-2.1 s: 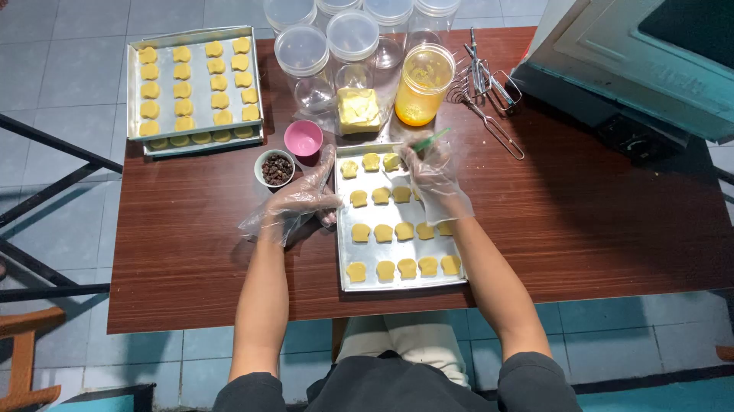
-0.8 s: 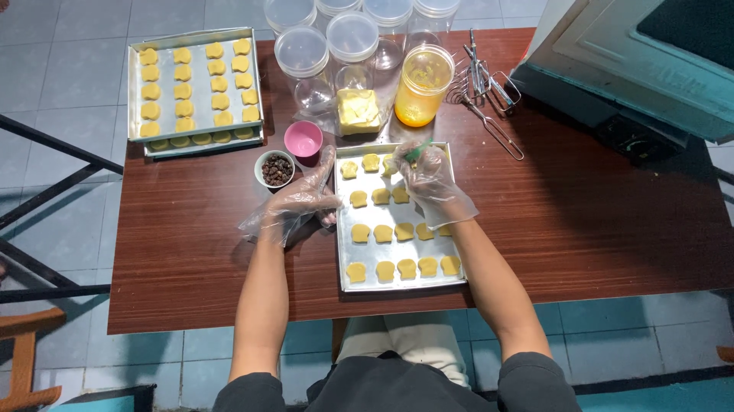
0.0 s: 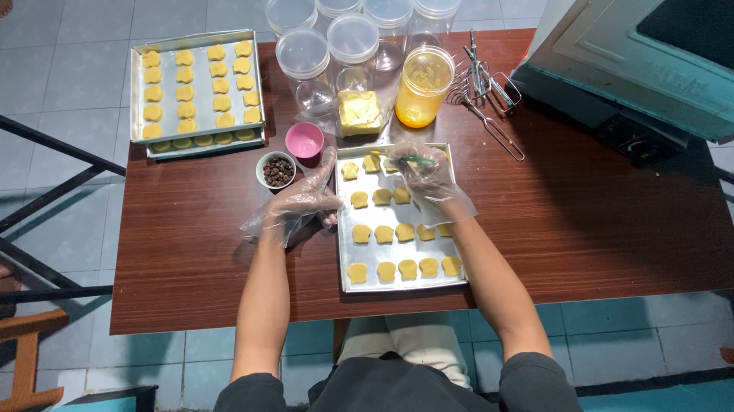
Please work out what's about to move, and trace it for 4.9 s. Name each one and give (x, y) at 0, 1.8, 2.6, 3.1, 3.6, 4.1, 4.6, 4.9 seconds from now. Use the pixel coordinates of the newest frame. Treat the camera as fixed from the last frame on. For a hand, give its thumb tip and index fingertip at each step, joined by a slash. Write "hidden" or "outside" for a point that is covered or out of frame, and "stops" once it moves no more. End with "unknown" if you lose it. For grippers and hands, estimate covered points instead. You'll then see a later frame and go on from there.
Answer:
green-handled pastry brush: (404, 159) (411, 155) (412, 154) (409, 159) (421, 150) (413, 157) (409, 161) (420, 149)
right hand: (391, 157)/(390, 155) (435, 146)/(422, 142) (399, 159)/(399, 150) (391, 162)/(392, 162) (409, 146)/(410, 139) (419, 145)/(419, 143) (386, 165)/(388, 162) (398, 144)/(406, 144)

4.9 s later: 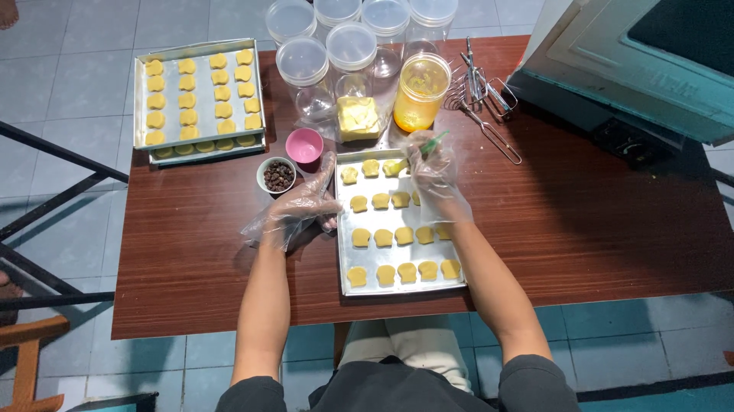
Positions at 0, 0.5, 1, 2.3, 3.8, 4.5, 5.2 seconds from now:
green-handled pastry brush: (420, 152) (407, 165) (410, 163) (421, 154) (411, 156) (403, 161) (410, 160)
right hand: (398, 148)/(406, 148) (388, 169)/(386, 157) (394, 161)/(398, 158) (400, 138)/(405, 140) (394, 154)/(408, 159) (390, 158)/(404, 164) (402, 158)/(402, 152)

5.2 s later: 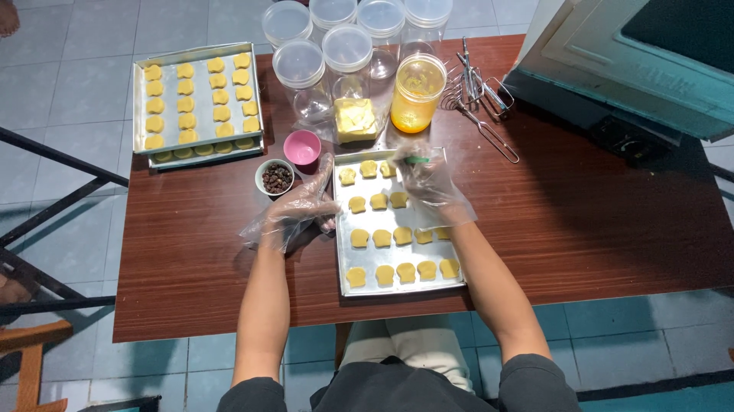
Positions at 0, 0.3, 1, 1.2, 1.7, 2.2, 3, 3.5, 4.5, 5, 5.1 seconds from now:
green-handled pastry brush: (408, 160) (413, 159) (405, 166) (408, 164) (412, 158) (413, 157) (413, 164) (408, 167) (399, 162) stops
right hand: (400, 158)/(400, 153) (393, 157)/(400, 161) (390, 165)/(394, 172) (394, 163)/(398, 166) (422, 152)/(418, 154) (400, 155)/(404, 158) (428, 153)/(417, 152) (392, 160)/(399, 170) (387, 161)/(390, 160) (378, 177)/(380, 178) (380, 171)/(383, 172)

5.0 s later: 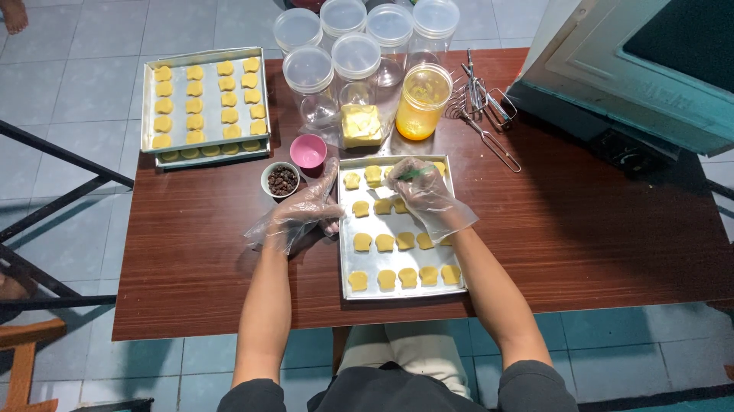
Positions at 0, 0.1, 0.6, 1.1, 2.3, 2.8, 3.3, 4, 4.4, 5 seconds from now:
green-handled pastry brush: (401, 175) (402, 173) (401, 175) (398, 176) (406, 171) (445, 87) (432, 87) (432, 86) (445, 67) (480, 86)
right hand: (385, 183)/(387, 183) (387, 177)/(389, 178) (388, 175)/(389, 179) (384, 179)/(387, 182) (389, 175)/(386, 171) (434, 94)/(433, 97) (454, 87)/(454, 67) (423, 73)/(441, 98) (444, 56)/(445, 75) (464, 81)/(478, 78)

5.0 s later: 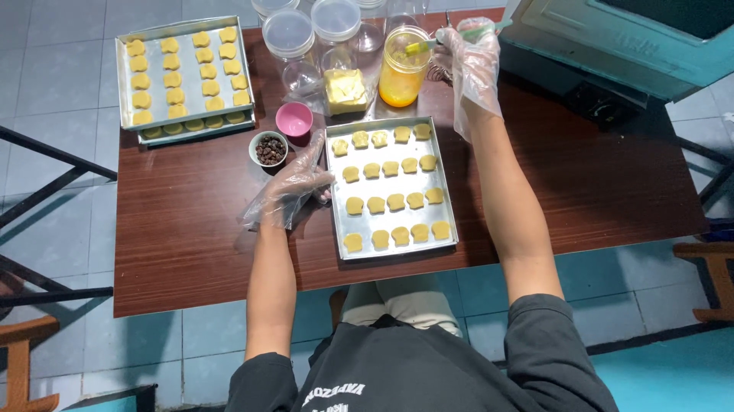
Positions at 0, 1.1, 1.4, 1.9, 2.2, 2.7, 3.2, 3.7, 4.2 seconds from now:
green-handled pastry brush: (456, 37) (457, 119) (450, 113) (453, 117) (442, 117) (426, 123) (431, 126) stops
right hand: (441, 32)/(455, 29) (438, 112)/(453, 114) (435, 100)/(451, 100) (441, 106)/(453, 107) (428, 109)/(442, 110) (413, 119)/(417, 119) (421, 119)/(431, 119) (406, 134)/(410, 135) (413, 130)/(419, 132)

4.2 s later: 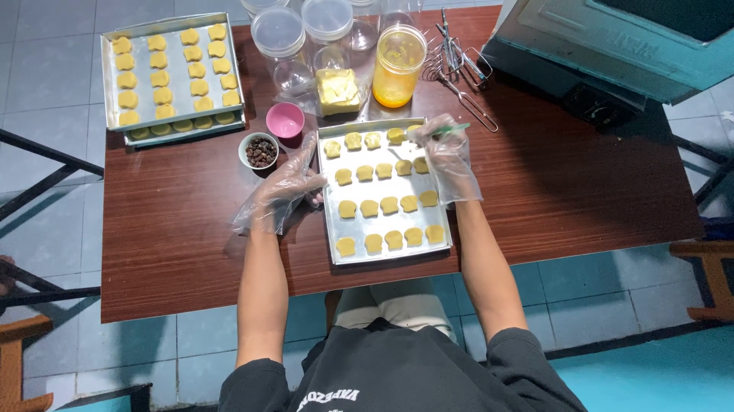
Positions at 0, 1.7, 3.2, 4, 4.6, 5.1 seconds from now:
green-handled pastry brush: (428, 133) (426, 140) (418, 143) (402, 145) (399, 151) (382, 147)
right hand: (410, 133)/(417, 135) (414, 140)/(418, 148) (401, 148)/(410, 153) (397, 150)/(404, 155) (396, 154)/(398, 156) (375, 149)/(374, 150)

